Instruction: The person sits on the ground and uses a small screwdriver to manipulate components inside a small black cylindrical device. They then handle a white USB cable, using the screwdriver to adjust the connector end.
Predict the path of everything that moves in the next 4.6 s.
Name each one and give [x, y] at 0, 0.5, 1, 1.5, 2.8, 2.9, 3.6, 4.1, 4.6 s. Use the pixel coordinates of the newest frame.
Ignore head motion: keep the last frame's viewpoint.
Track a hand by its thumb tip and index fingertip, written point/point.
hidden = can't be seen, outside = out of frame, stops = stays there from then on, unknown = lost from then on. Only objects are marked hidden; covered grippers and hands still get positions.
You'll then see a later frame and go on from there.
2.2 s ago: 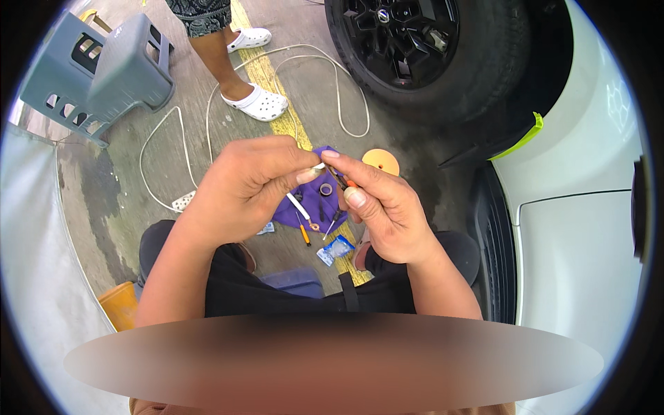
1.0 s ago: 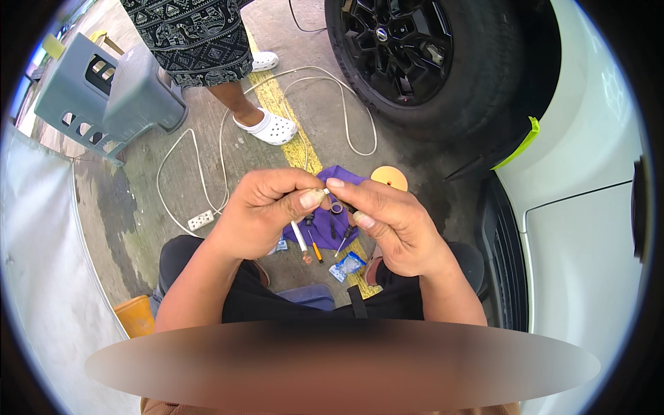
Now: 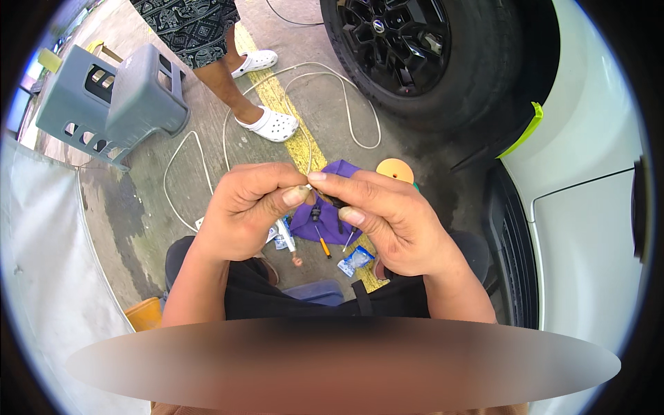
white electrical cable: [307, 188] [306, 178] [286, 180] [270, 165] [310, 170] [311, 170] [314, 176] [309, 175] [316, 174]
orange-handled pliers: [338, 203] [336, 195] [389, 190] [334, 241] [348, 204] [348, 205] [348, 203] [339, 191] [350, 182]
left hand: [304, 196]/[308, 194] [304, 190]/[304, 186] [290, 190]/[292, 186] [284, 179]/[287, 171] [299, 169]/[312, 173] [301, 171]/[314, 175] [303, 176]/[314, 181] [297, 172]/[306, 172] [320, 186]/[314, 168]
right hand: [342, 216]/[314, 174] [339, 204]/[315, 168] [381, 170]/[367, 144] [338, 241]/[330, 224] [351, 190]/[315, 160] [349, 191]/[316, 161] [350, 194]/[320, 159] [340, 198]/[318, 161] [355, 189]/[336, 157]

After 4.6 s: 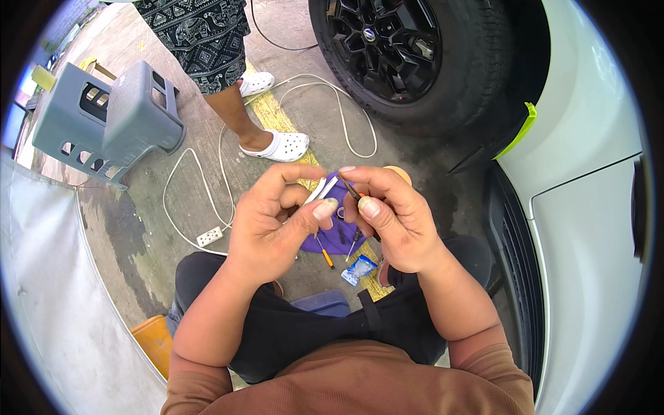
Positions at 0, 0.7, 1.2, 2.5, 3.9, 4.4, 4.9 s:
white electrical cable: [322, 190] [310, 188] [304, 184] [303, 177] [301, 179] [299, 186] [289, 164]
orange-handled pliers: [356, 196] [351, 209] [347, 205] [351, 211] [349, 205] [357, 222] [377, 209]
left hand: [326, 202]/[320, 185] [315, 199]/[317, 196] [312, 192]/[322, 193] [304, 188]/[316, 199] [301, 189]/[311, 205] [315, 195]/[314, 195] [295, 173]/[302, 175]
right hand: [361, 203]/[340, 172] [359, 208]/[328, 172] [351, 210]/[327, 176] [356, 208]/[324, 171] [347, 221]/[326, 183] [354, 196]/[326, 177] [364, 212]/[339, 181]

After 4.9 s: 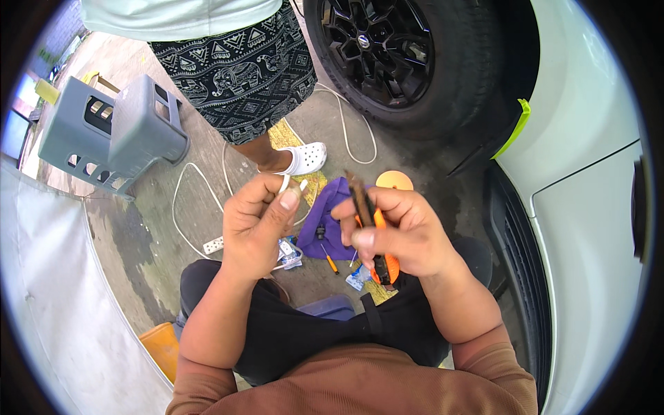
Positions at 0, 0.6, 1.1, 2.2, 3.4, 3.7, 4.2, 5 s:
white electrical cable: [285, 184] [295, 184] [307, 205] [307, 201] [303, 210] [304, 202] [305, 199] [302, 204]
orange-handled pliers: [367, 223] [358, 214] [344, 221] [348, 226] [345, 239] [346, 228] [345, 222] [343, 222]
left hand: [291, 192]/[298, 193] [297, 192]/[307, 185] [309, 216]/[320, 220] [297, 204]/[310, 225] [303, 215]/[316, 226] [305, 210]/[318, 218] [307, 207]/[317, 211] [310, 209]/[319, 219]
right hand: [354, 227]/[333, 198] [360, 212]/[330, 191] [342, 230]/[326, 191] [337, 243]/[322, 201] [347, 242]/[321, 200] [345, 239]/[322, 198] [344, 238]/[326, 199] [345, 233]/[325, 203]

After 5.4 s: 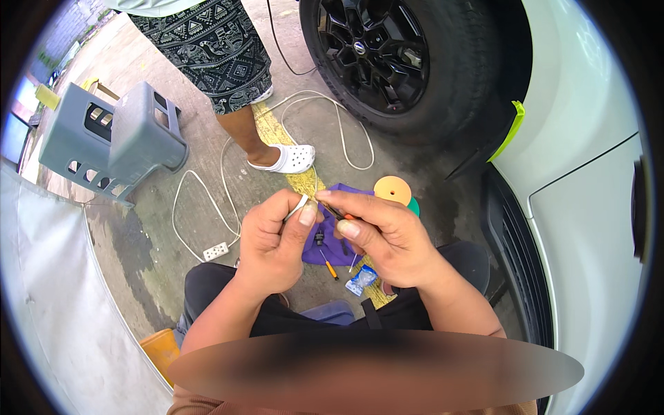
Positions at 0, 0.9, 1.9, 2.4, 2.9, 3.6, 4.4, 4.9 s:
white electrical cable: [301, 203] [299, 195] [292, 191] [286, 183] [288, 197] [306, 206] [309, 210] [295, 203]
orange-handled pliers: [341, 216] [339, 219] [339, 217] [331, 205] [347, 229] [347, 216] [335, 217] [346, 218]
left hand: [310, 207]/[312, 218] [303, 202]/[310, 219] [293, 200]/[304, 220] [299, 191]/[305, 202] [301, 205]/[303, 204] [307, 209]/[310, 201] [308, 210]/[310, 204] [305, 210]/[309, 227]
right hand: [341, 224]/[318, 192] [342, 223]/[318, 193] [342, 226]/[319, 197] [334, 208]/[314, 183] [348, 219]/[317, 183] [342, 227]/[323, 190] [336, 223]/[316, 195] [348, 232]/[321, 203]

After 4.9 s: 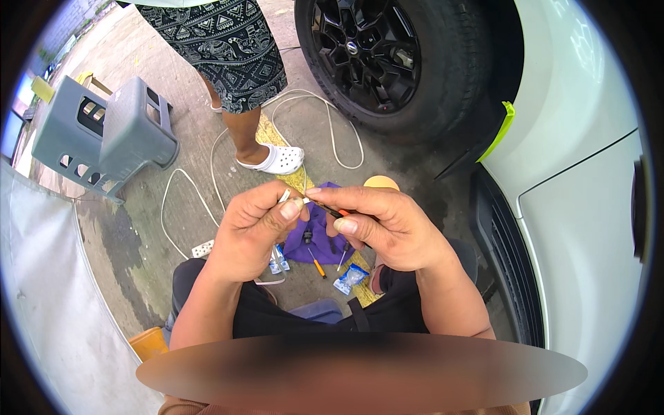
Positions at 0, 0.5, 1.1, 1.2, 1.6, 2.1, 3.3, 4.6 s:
white electrical cable: [286, 196] [282, 199] [295, 201] [280, 198] [269, 187] [268, 175] [225, 180] [311, 259]
orange-handled pliers: [336, 212] [328, 216] [317, 200] [321, 209] [330, 215] [314, 201] hidden [361, 248]
left hand: [295, 203]/[300, 220] [287, 205]/[294, 224] [295, 206]/[295, 205] [292, 202]/[297, 205] [282, 193]/[287, 194] [277, 176]/[289, 192] [218, 190]/[246, 180] [314, 268]/[316, 280]
right hand: [338, 226]/[312, 197] [332, 230]/[306, 196] [322, 213]/[303, 188] [326, 213]/[304, 187] [331, 208]/[301, 183] [320, 214]/[303, 177] [328, 256]/[323, 240] [321, 254]/[326, 251]

